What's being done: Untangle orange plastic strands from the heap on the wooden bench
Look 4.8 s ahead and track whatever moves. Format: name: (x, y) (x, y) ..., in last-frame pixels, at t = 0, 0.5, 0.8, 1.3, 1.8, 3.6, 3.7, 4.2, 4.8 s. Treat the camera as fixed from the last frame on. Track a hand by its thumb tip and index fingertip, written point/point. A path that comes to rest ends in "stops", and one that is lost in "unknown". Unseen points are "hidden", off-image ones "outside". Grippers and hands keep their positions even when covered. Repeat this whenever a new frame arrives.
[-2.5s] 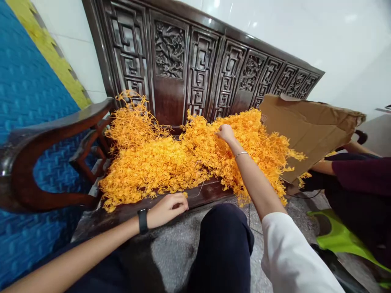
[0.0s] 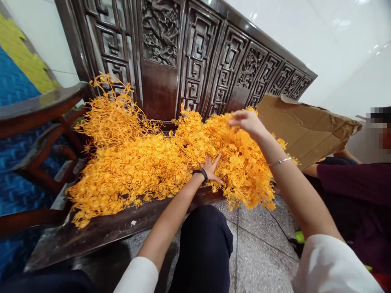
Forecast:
orange plastic branched sprig: (189, 124) (188, 123) (187, 123) (197, 96) (214, 95) hidden (177, 65) (72, 271) (108, 233)
left hand: (225, 184)/(219, 154) (220, 175)/(219, 169) unknown

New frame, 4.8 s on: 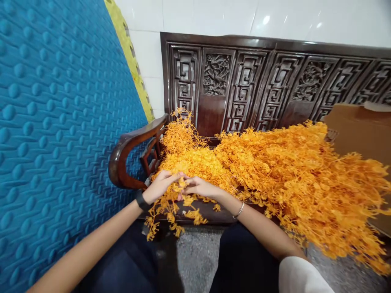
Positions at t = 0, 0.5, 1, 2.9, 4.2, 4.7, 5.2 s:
orange plastic branched sprig: (173, 205) (182, 209) (169, 225) (173, 229) (174, 209) (179, 204) (175, 209)
left hand: (184, 174)/(184, 183) (190, 176)/(187, 188) (188, 195)/(189, 196) (192, 202)/(187, 210) (179, 172)/(182, 169) (189, 175)/(186, 177) (191, 179)/(188, 181)
right hand: (181, 194)/(181, 199) (199, 171)/(195, 173) (188, 194)/(184, 185) unknown

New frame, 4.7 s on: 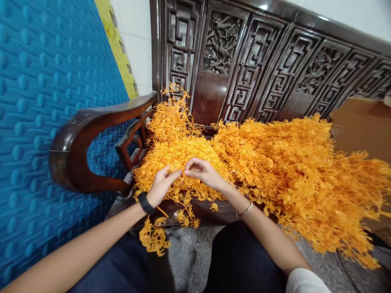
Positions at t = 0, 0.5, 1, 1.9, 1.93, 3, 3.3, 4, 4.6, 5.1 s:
orange plastic branched sprig: (171, 210) (166, 215) (170, 222) (167, 209) (167, 210) (167, 211) (167, 215) (171, 210) (172, 215) (179, 213)
left hand: (184, 172)/(179, 174) (186, 176)/(182, 178) (189, 190)/(188, 197) (180, 170)/(179, 176) (180, 170)/(179, 176) (182, 180)/(182, 179) (187, 187)/(189, 190) (184, 175)/(179, 181) (187, 174)/(184, 176) (193, 169)/(190, 176)
right hand: (184, 174)/(187, 171) (184, 171)/(186, 169) (214, 135)/(215, 137) (180, 163)/(180, 166) (181, 162)/(181, 165) (177, 178)/(177, 168) (180, 178)/(179, 176) (190, 162)/(194, 163) (194, 158)/(197, 160) (205, 154)/(206, 156)

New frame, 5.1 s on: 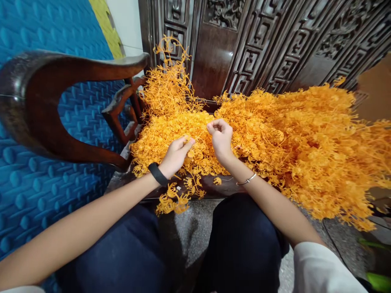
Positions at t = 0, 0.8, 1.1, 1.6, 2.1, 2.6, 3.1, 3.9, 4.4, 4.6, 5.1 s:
left hand: (196, 141)/(192, 148) (189, 149)/(182, 156) (192, 149)/(188, 155) (197, 155)/(191, 157) (195, 153)/(193, 163) (193, 152)/(191, 161) (195, 152)/(195, 161) (188, 149)/(190, 157) (188, 148)/(193, 145) (192, 149)/(192, 150) (195, 154)/(192, 160)
right hand: (208, 124)/(210, 126) (212, 142)/(214, 139) (209, 146)/(205, 145) (196, 156)/(197, 154) (203, 147)/(203, 148) (209, 144)/(206, 142) (213, 136)/(209, 126) (215, 140)/(215, 139) (205, 140)/(201, 147) (191, 155)/(192, 154) (200, 148)/(206, 150)

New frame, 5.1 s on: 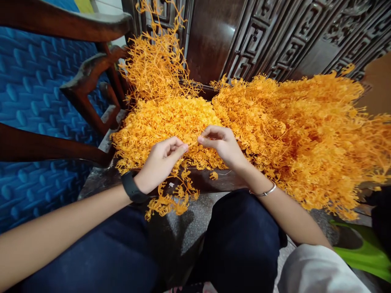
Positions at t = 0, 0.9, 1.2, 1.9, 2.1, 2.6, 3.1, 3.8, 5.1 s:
orange plastic branched sprig: (173, 189) (175, 191) (180, 198) (175, 194) (175, 193) (177, 193) (183, 193) (185, 191) (174, 207)
left hand: (190, 147)/(187, 154) (186, 140)/(185, 146) (185, 152)/(182, 161) (193, 155)/(194, 151) (192, 153)/(194, 148) (191, 150)/(185, 167) (188, 146)/(190, 154) (186, 145)/(186, 146) (182, 155)/(174, 171)
right hand: (197, 140)/(203, 143) (195, 125)/(199, 127) (241, 104)/(239, 107) (205, 135)/(198, 133) (200, 141)/(190, 140) (219, 124)/(226, 126) (212, 142)/(211, 144) (190, 162)/(187, 157) (232, 125)/(233, 127)

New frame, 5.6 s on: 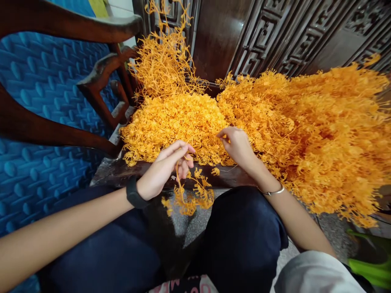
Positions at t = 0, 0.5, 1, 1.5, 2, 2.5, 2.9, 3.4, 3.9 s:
orange plastic branched sprig: (188, 189) (181, 187) (176, 187) (167, 186) (162, 186) (153, 210) (163, 201) (150, 182) (150, 190)
left hand: (190, 147)/(194, 154) (182, 138)/(191, 146) (174, 135)/(178, 148) (170, 129)/(172, 143) (161, 125)/(162, 141) (153, 153)/(148, 173) (159, 146)/(158, 161) (148, 119)/(146, 129) (154, 133)/(151, 140)
right hand: (224, 139)/(218, 139) (193, 160)/(190, 149) (196, 155)/(204, 154) (202, 137)/(209, 142) (194, 130)/(200, 136) (216, 131)/(220, 129) (215, 138)/(212, 137) (172, 167)/(159, 143) (186, 150)/(189, 152)

